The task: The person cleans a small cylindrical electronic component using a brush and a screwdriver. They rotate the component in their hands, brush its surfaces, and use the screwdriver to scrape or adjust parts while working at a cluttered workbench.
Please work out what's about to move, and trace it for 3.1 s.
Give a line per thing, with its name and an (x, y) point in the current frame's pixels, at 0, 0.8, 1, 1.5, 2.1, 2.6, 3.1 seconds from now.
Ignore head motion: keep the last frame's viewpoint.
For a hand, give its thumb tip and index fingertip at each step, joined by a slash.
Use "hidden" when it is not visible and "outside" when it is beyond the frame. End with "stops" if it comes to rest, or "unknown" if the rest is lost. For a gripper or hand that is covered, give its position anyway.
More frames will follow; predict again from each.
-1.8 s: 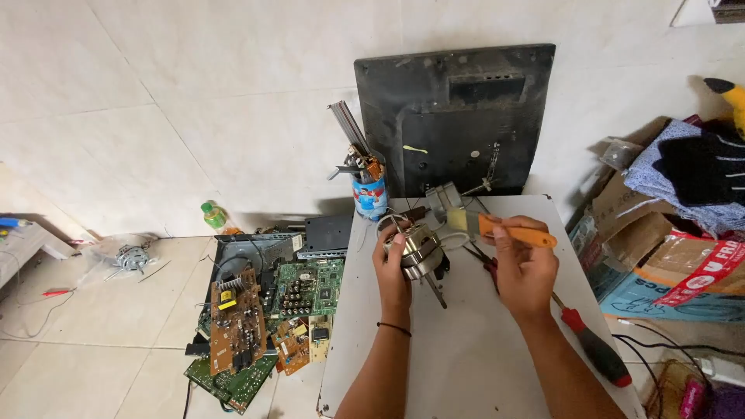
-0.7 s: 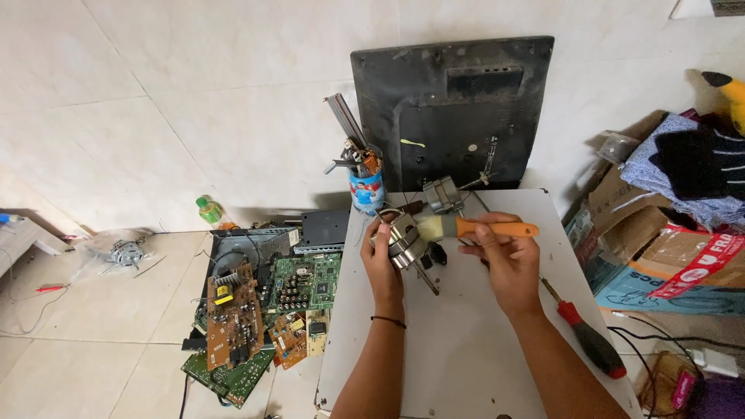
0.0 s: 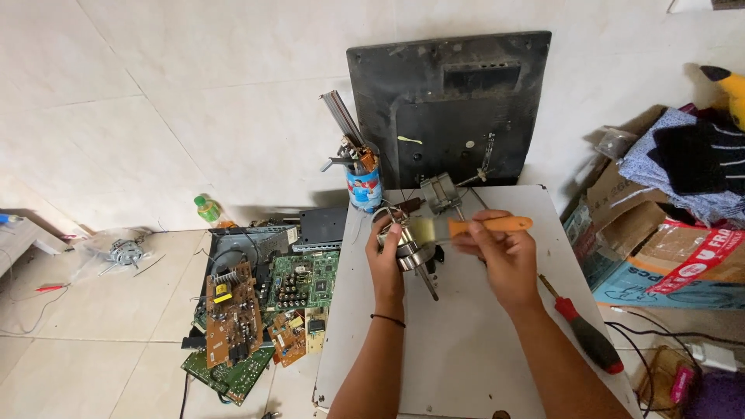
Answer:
small cylindrical electric motor with wires: (412, 247) (404, 243) (403, 243) (403, 243) (410, 231) (410, 231) (391, 237)
orange-handled paintbrush: (466, 228) (470, 228) (494, 258) (436, 268) (442, 264) (434, 266) (479, 256)
left hand: (398, 222)/(401, 213) (379, 220)/(387, 215) (375, 219)/(387, 215) (368, 225)/(390, 214) (372, 222)/(394, 213) (399, 217)/(385, 210) (369, 219)/(375, 219)
right hand: (473, 225)/(472, 219) (480, 223)/(475, 223) (511, 214)/(488, 236) (415, 280)/(416, 289) (436, 260)/(432, 254) (437, 262)/(436, 250) (464, 233)/(465, 240)

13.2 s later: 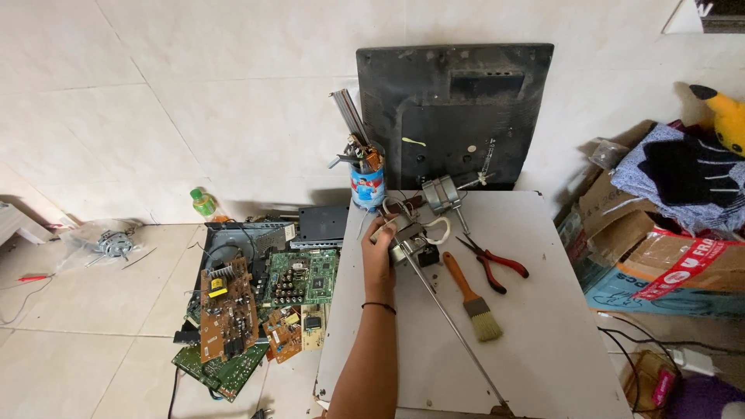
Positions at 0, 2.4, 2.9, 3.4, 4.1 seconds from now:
long screwdriver with red and black handle: hidden hidden hidden (469, 376) (481, 356)

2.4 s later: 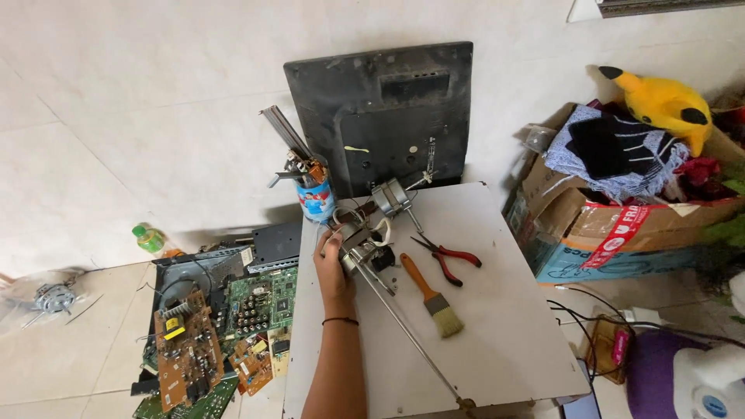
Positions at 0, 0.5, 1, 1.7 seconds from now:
long screwdriver with red and black handle: hidden hidden (436, 375) (441, 355)

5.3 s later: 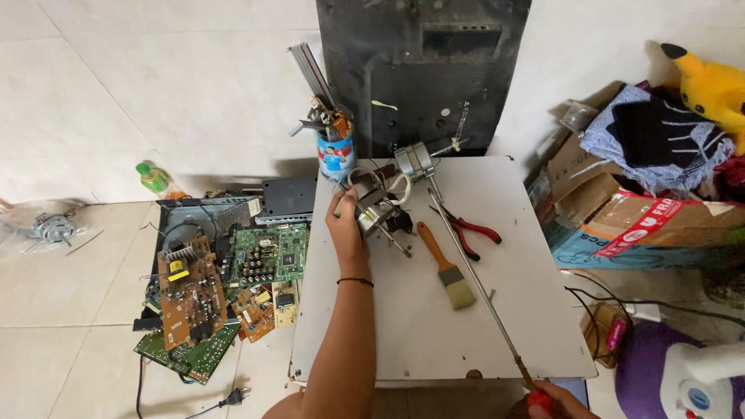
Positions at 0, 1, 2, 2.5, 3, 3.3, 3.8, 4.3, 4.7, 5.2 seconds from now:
small cylindrical electric motor with wires: (372, 206) (378, 206) (379, 212) (379, 217) (375, 222) (377, 223) (374, 206) stops
long screwdriver with red and black handle: (501, 326) (516, 251) (503, 266) (503, 266) (503, 266) (503, 266) (503, 266) (503, 266) (529, 263) (500, 185)
small metal screw: (491, 294) (491, 294) (419, 265) (421, 257) stops
left hand: (352, 192)/(357, 187) (361, 192)/(365, 197) (364, 186)/(362, 189) (366, 184)/(366, 186) (352, 185)/(367, 185) (355, 187)/(371, 196) (345, 190)/(356, 188) (338, 188)/(352, 208) (334, 191)/(356, 189) (333, 187)/(353, 183)
right hand: (531, 412)/(535, 380) (519, 308)/(519, 275) (425, 262)/(424, 258) (382, 200)/(378, 197) (365, 209)/(366, 203) (366, 204)/(369, 202) (444, 226)/(442, 219) (451, 273)/(454, 247) (534, 303)/(545, 296) (516, 211)/(518, 201)

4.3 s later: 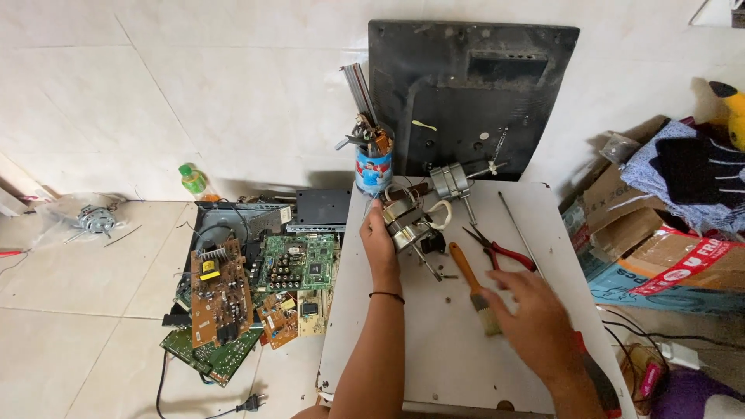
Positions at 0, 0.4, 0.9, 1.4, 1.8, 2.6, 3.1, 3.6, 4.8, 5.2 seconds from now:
small cylindrical electric motor with wires: (406, 222) (403, 220) (405, 221) (408, 223) (410, 222) (462, 228) (470, 241) (489, 228) (475, 217) (460, 219)
long screwdriver with red and black handle: (524, 241) (572, 294) (548, 212) (505, 191) (507, 191) (521, 197) stops
round metal motor end cap: hidden hidden hidden hidden hidden (442, 212) (418, 209) (404, 210) (399, 215) (381, 216)
left hand: (375, 203)/(388, 223) (372, 205)/(393, 205) (372, 201)/(390, 199) (373, 201)/(394, 202) (379, 197)/(394, 199) (427, 209)/(442, 198) (386, 208)/(409, 195) (375, 206)/(403, 196) (376, 196)/(395, 200) (361, 206)/(379, 206)
right hand: (484, 296)/(488, 270) (566, 336)/(577, 329) (553, 239)/(554, 229) (523, 214)/(522, 204) (518, 215)/(526, 197) (451, 247)/(472, 206) (460, 252)/(476, 211) (502, 219)/(494, 221) (465, 222)/(486, 205) (449, 224)/(470, 198)

